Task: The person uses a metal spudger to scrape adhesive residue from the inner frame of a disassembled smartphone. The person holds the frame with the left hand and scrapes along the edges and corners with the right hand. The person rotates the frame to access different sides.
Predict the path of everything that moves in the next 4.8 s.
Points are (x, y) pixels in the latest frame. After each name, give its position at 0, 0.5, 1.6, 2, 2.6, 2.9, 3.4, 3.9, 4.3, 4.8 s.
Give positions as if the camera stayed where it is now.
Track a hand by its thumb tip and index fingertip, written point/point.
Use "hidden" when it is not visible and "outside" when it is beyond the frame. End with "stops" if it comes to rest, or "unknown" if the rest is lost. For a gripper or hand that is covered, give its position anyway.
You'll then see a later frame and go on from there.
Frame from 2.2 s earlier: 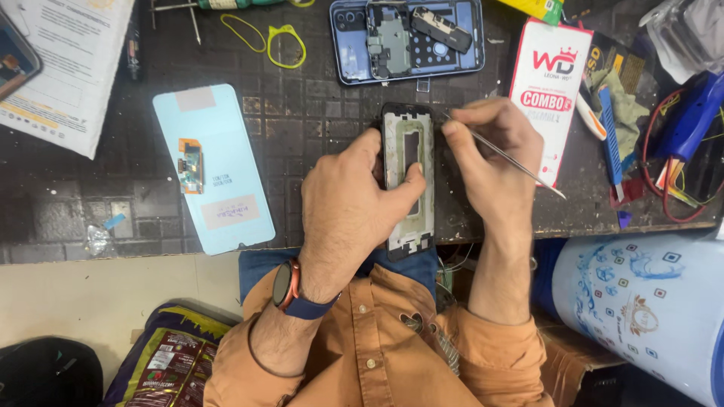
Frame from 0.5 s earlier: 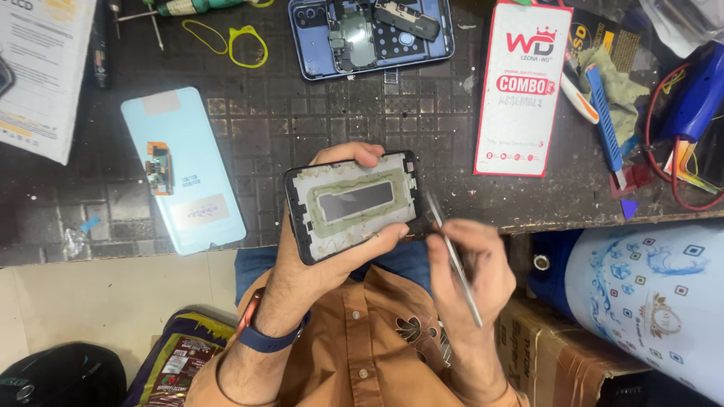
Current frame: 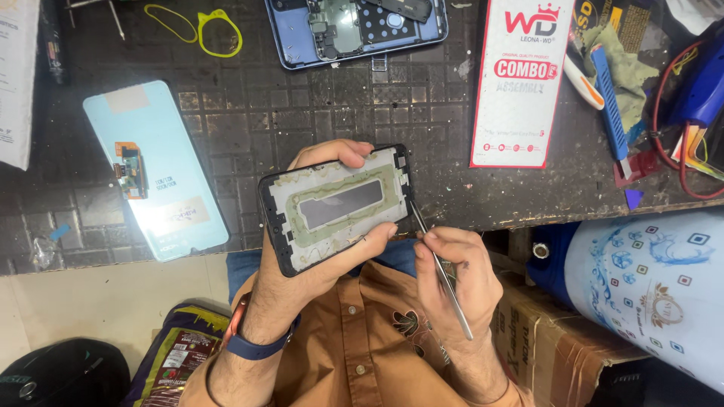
black and silver smartphone frame: (338, 208) (337, 208) (339, 205) (339, 200) (342, 197) (344, 197) (344, 194) stops
metal tweezers-like spudger: (441, 270) (441, 274) (448, 269) (446, 257) (448, 260) (447, 254) (462, 229) (454, 211) (445, 186) (437, 191)
left hand: (389, 230)/(361, 164) (391, 230)/(362, 165) (389, 223)/(362, 163) (387, 222)/(365, 153) (389, 220)/(366, 151) (389, 220)/(368, 151) (389, 217)/(366, 151) (388, 216)/(366, 147) stops
right hand: (420, 241)/(438, 243) (421, 245)/(436, 245) (424, 226)/(439, 235) (423, 213)/(437, 221) (421, 210)/(437, 217) (422, 205)/(438, 212) (424, 189)/(439, 195) (419, 185)/(433, 180) (450, 168)/(452, 163) (420, 172)/(429, 164)

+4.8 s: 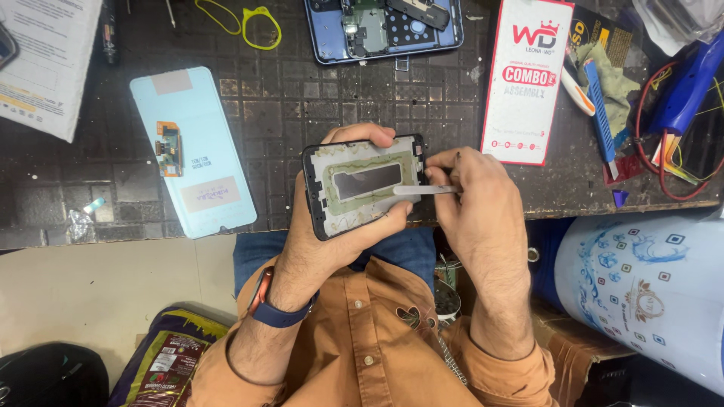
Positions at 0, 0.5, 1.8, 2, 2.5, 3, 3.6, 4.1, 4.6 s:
metal tweezers-like spudger: (446, 190) (423, 179) (504, 229) (458, 240) (452, 243) (455, 239) (446, 234) (444, 244) (456, 243)
right hand: (430, 172)/(439, 165) (429, 180)/(442, 165) (459, 201)/(478, 196) (432, 207)/(448, 212) (426, 208)/(440, 216) (433, 208)/(446, 209) (425, 218)/(441, 211) (426, 224)/(440, 221) (432, 225)/(447, 220)

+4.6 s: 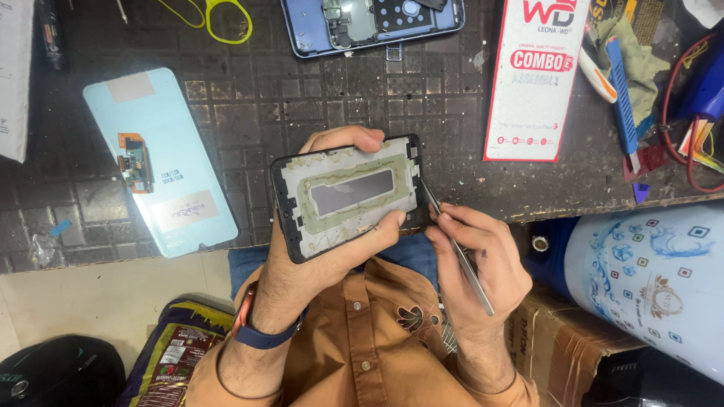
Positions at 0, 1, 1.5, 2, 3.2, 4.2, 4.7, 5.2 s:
black and silver smartphone frame: (347, 196) (350, 196) (352, 196) (351, 192) (348, 183) (350, 181) (345, 186) (343, 185)
metal tweezers-like spudger: (457, 246) (456, 248) (459, 242) (450, 243) (463, 202) (515, 185) (428, 168) (510, 145)
left hand: (396, 217)/(377, 147) (397, 216)/(378, 147) (400, 220)/(380, 146) (398, 213)/(380, 144) (398, 206)/(374, 131) (400, 203)/(373, 132) (392, 209)/(370, 142) (393, 208)/(366, 141)
right hand: (431, 226)/(448, 221) (430, 220)/(449, 225) (434, 213)/(457, 227) (431, 206)/(448, 219) (431, 162)/(448, 176) (488, 145)/(479, 154) (414, 150)/(429, 152) (493, 123)/(490, 138)

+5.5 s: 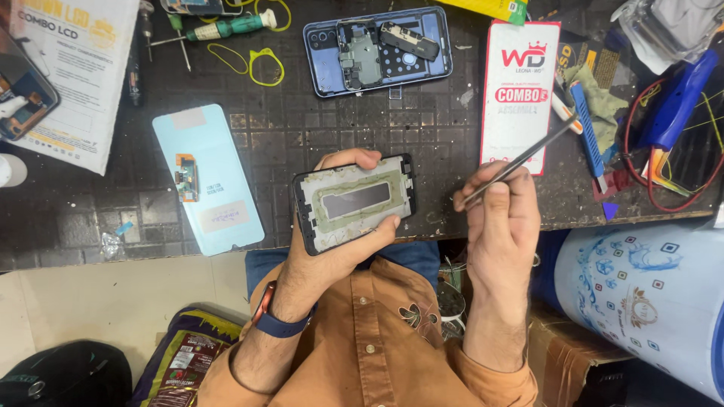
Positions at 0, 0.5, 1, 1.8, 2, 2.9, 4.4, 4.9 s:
metal tweezers-like spudger: (518, 162) (468, 243) (467, 244) (462, 248) (462, 249) (455, 228) (458, 228) (525, 199)
right hand: (497, 180)/(487, 173) (434, 211)/(448, 208) (432, 210)/(444, 212) (430, 212)/(450, 224) (430, 212)/(450, 224) (426, 192)/(443, 209) (426, 185)/(445, 202) (487, 173)/(491, 175)

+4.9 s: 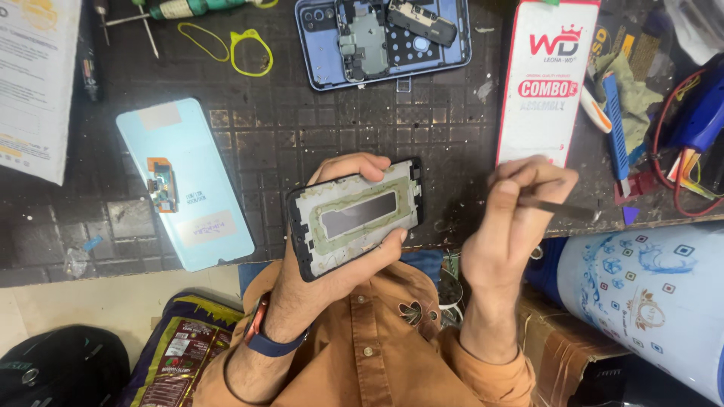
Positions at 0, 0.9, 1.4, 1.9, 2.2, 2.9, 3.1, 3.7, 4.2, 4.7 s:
black and silver smartphone frame: (355, 217) (356, 210) (348, 194) (354, 181) (361, 168) (360, 152) stops
metal tweezers-like spudger: (543, 206) (523, 144) (554, 163) (569, 222) (556, 238) (514, 183) (511, 187) (518, 201) (510, 228) (503, 210)
left hand: (399, 233)/(381, 176) (398, 230)/(380, 165) (381, 204)/(364, 132) (378, 185)/(369, 134) (382, 180)/(370, 157) (379, 137)/(336, 114) (378, 145)/(331, 122) (384, 146)/(337, 121) (384, 143)/(337, 117) (385, 136)/(340, 109)
right hand: (501, 175)/(506, 177) (503, 142)/(494, 150) (510, 180)/(525, 165) (520, 212)/(538, 193) (500, 231)/(520, 226) (470, 189)/(479, 182) (463, 193)/(474, 186) (465, 200)/(480, 195) (459, 204)/(477, 204) (458, 192)/(476, 190)

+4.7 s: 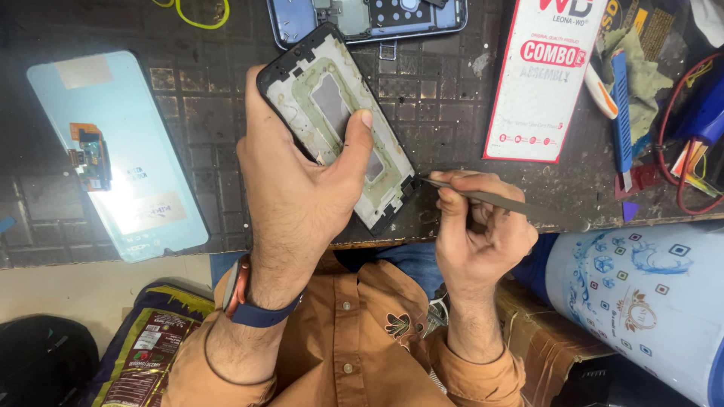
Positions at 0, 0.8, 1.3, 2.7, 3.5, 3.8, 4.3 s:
metal tweezers-like spudger: (493, 200) (499, 197) (498, 202) (508, 182) (500, 205) (505, 188) (504, 206)
left hand: (364, 111)/(312, 77) (359, 108)/(309, 90) (365, 104)/(309, 79) (363, 116)/(304, 90) (362, 113)/(307, 85) (363, 114)/(308, 86) (360, 119)/(307, 93)
right hand: (445, 179)/(465, 178) (450, 182)/(463, 181) (448, 179)/(459, 181) (446, 186)/(453, 183) (449, 187)/(463, 188) (440, 192)/(448, 187) (441, 183)/(453, 178)

